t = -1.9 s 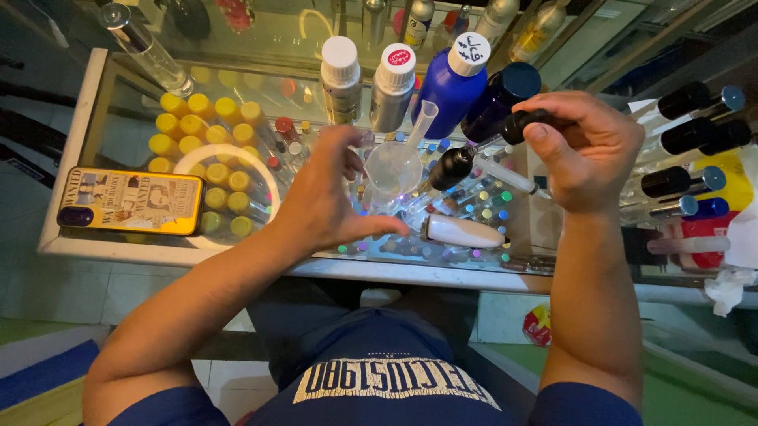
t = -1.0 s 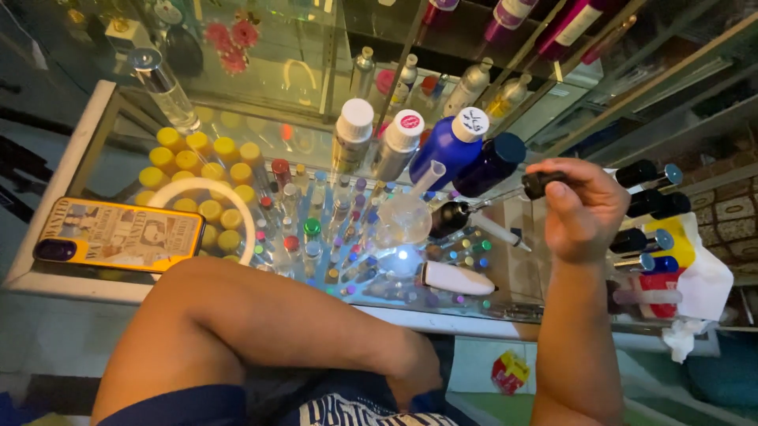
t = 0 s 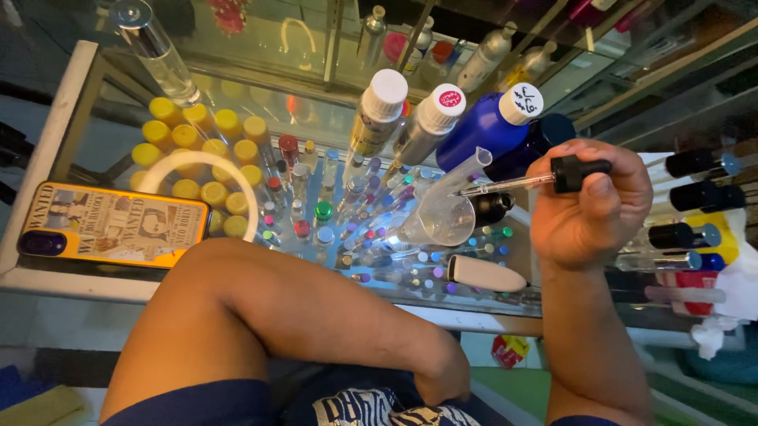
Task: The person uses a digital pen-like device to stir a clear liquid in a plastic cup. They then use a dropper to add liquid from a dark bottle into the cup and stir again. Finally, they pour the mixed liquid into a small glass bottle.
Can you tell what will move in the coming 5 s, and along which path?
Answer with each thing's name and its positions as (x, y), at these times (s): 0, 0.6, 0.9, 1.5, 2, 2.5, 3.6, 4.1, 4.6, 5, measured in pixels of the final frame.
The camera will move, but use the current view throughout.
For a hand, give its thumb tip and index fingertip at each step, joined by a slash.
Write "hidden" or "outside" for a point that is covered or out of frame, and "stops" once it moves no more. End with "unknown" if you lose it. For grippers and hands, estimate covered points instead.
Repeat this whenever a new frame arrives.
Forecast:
glass dropper with black cap: (554, 176) (538, 181) (535, 183) (541, 188) (540, 188) (540, 190) (541, 189) (540, 188) (537, 195) (540, 198)
left hand: (435, 407)/(442, 399) (436, 402)/(447, 400) (433, 397)/(444, 398) (435, 408)/(449, 412) (431, 407)/(430, 405) (443, 403)/(451, 418) outside/(477, 423) outside/(478, 421) (425, 393)/(442, 391) (427, 396)/(425, 392)
right hand: (592, 177)/(584, 160) (575, 178)/(571, 163) (571, 183)/(568, 166) (578, 189)/(576, 169) (579, 189)/(580, 171) (578, 190)/(580, 173) (580, 186)/(581, 170) (579, 186)/(577, 167) (578, 190)/(572, 172) (581, 192)/(580, 174)

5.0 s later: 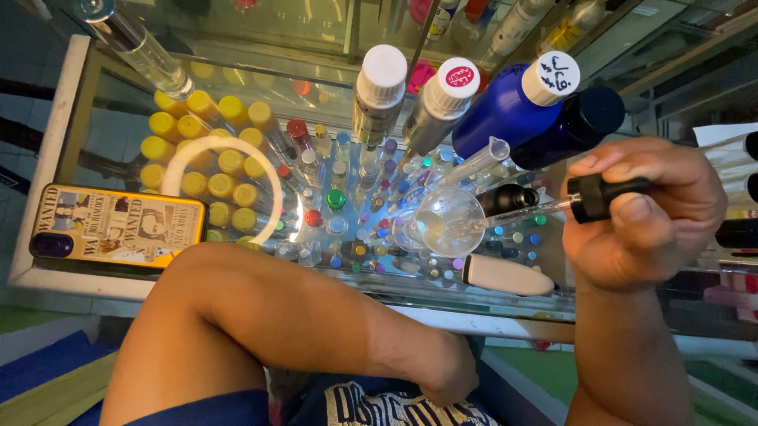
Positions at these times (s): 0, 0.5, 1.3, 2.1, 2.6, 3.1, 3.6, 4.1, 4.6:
glass dropper with black cap: (572, 200) (566, 202) (553, 202) (553, 199) (549, 197) (549, 195) (612, 192) (561, 188) (552, 184)
left hand: (443, 395)/(442, 388) (443, 396)/(451, 387) (443, 394)/(465, 390) (447, 397)/(466, 392) (449, 399)/(470, 394) (440, 393)/(464, 392) (449, 394)/(471, 391) stops
right hand: (626, 196)/(627, 171) (618, 198)/(620, 174) (600, 200)/(601, 176) (600, 199)/(603, 174) (594, 197)/(593, 174) (593, 194)/(596, 172) (669, 187)/(661, 165) (613, 191)/(606, 168) (600, 185)/(599, 167)

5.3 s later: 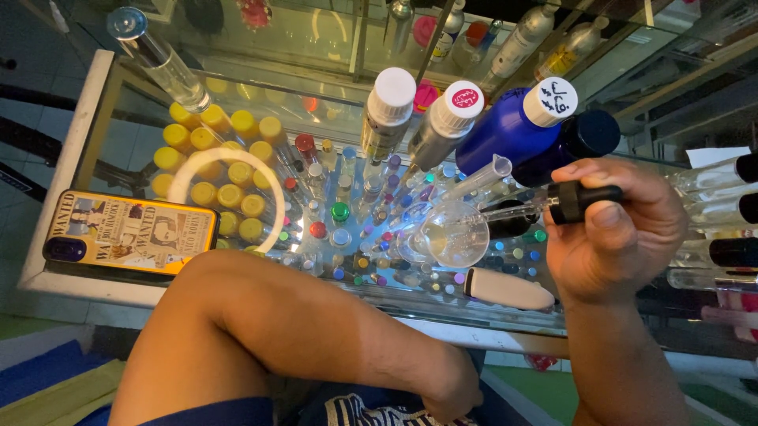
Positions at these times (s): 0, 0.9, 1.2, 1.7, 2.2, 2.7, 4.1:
glass dropper with black cap: (553, 204) (550, 205) (625, 198) (615, 207) (551, 212) (531, 219) (649, 230)
right hand: (598, 204)/(598, 185) (593, 207)/(596, 189) (677, 195)/(680, 176) (663, 204)/(667, 183) (563, 208)/(565, 193) (539, 219)/(533, 200) (713, 237)/(726, 208)

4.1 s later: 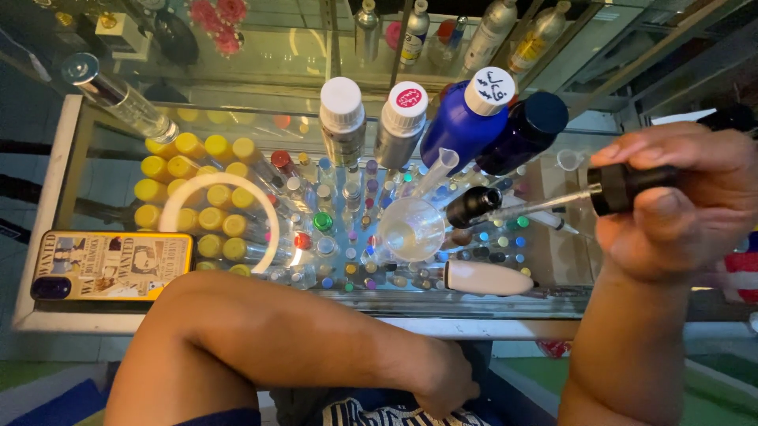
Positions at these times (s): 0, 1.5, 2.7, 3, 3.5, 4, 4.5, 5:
glass dropper with black cap: (595, 192) (513, 198) (514, 199) (513, 199) (536, 195) (550, 173) (489, 205) (489, 219)
left hand: (446, 409)/(469, 399) (445, 409)/(470, 399) (446, 406)/(469, 399) (445, 407)/(463, 399) (448, 410)/(472, 398) (450, 405)/(469, 399) (445, 406)/(465, 394) outside
right hand: (648, 189)/(660, 161) (552, 191)/(558, 171) (555, 192)/(560, 171) (553, 192)/(559, 172) (577, 190)/(589, 167) (571, 162)/(580, 145) (502, 210)/(492, 189) (488, 230)/(471, 208)

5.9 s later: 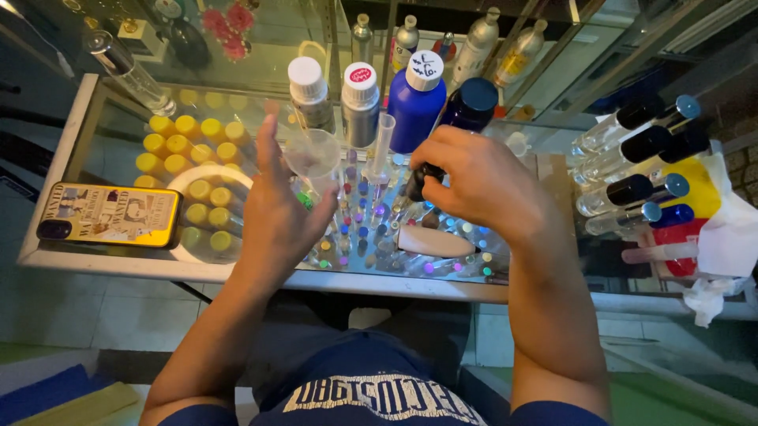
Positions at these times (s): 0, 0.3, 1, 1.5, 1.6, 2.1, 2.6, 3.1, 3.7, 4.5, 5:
glass dropper with black cap: (431, 172) (431, 188) (383, 222) (391, 223) (393, 226) (388, 227) (489, 198) (555, 117) (531, 113) (528, 109) (525, 106)
small black bottle: (418, 186) (410, 204) (364, 235) (365, 236) (365, 240) (365, 239) (448, 204) (525, 130) (508, 129) (507, 126) (499, 117)
left hand: (334, 191)/(268, 123) (360, 257)/(325, 223) (380, 259)/(377, 224) (378, 257)/(377, 220) (380, 259)/(379, 223) (380, 257)/(382, 228) (388, 281)/(378, 219) (392, 276)/(381, 219) (394, 275)/(387, 233) (393, 273)/(386, 235) (387, 274)/(383, 240)
right hand: (426, 176)/(414, 163) (424, 199)/(408, 188) (389, 231)/(361, 211) (391, 240)/(385, 215) (380, 246)/(403, 222) (385, 239)/(372, 223) (467, 208)/(463, 194) (538, 118)/(553, 102) (517, 119)/(524, 110) (514, 121)/(523, 87) (521, 121)/(501, 103)

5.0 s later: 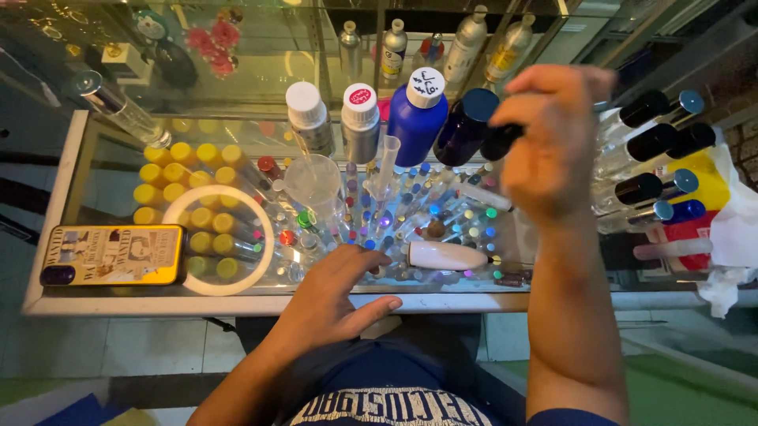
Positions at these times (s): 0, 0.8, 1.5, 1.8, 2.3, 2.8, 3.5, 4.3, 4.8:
clear plastic cup: (314, 187) (314, 187) (300, 179) (299, 178) (299, 179) (300, 179) (302, 180) (304, 181) (341, 179)
white pen-like electric stirrer: (447, 256) (447, 256) (447, 256) (447, 256) (447, 256) (447, 256) (447, 256) (401, 236) (441, 196)
clear graduated cylinder: (386, 168) hidden hidden (397, 173) (415, 169) (380, 162) (373, 153) (378, 149) (378, 149)
left hand: (396, 301)/(388, 264) (317, 220)/(253, 145) (318, 218)/(258, 151) (316, 218)/(263, 154) (324, 218)/(267, 152) (332, 214)/(281, 147) (330, 217)/(278, 148) (328, 209)/(303, 160) (351, 217)/(348, 167)
right hand: (522, 133)/(501, 117) (372, 169)/(370, 123) (383, 158)/(371, 104) (410, 187)/(409, 142) (401, 169)/(394, 154) (372, 155)/(370, 126) (365, 161)/(369, 114) (393, 255)/(388, 219) (432, 231)/(406, 198)

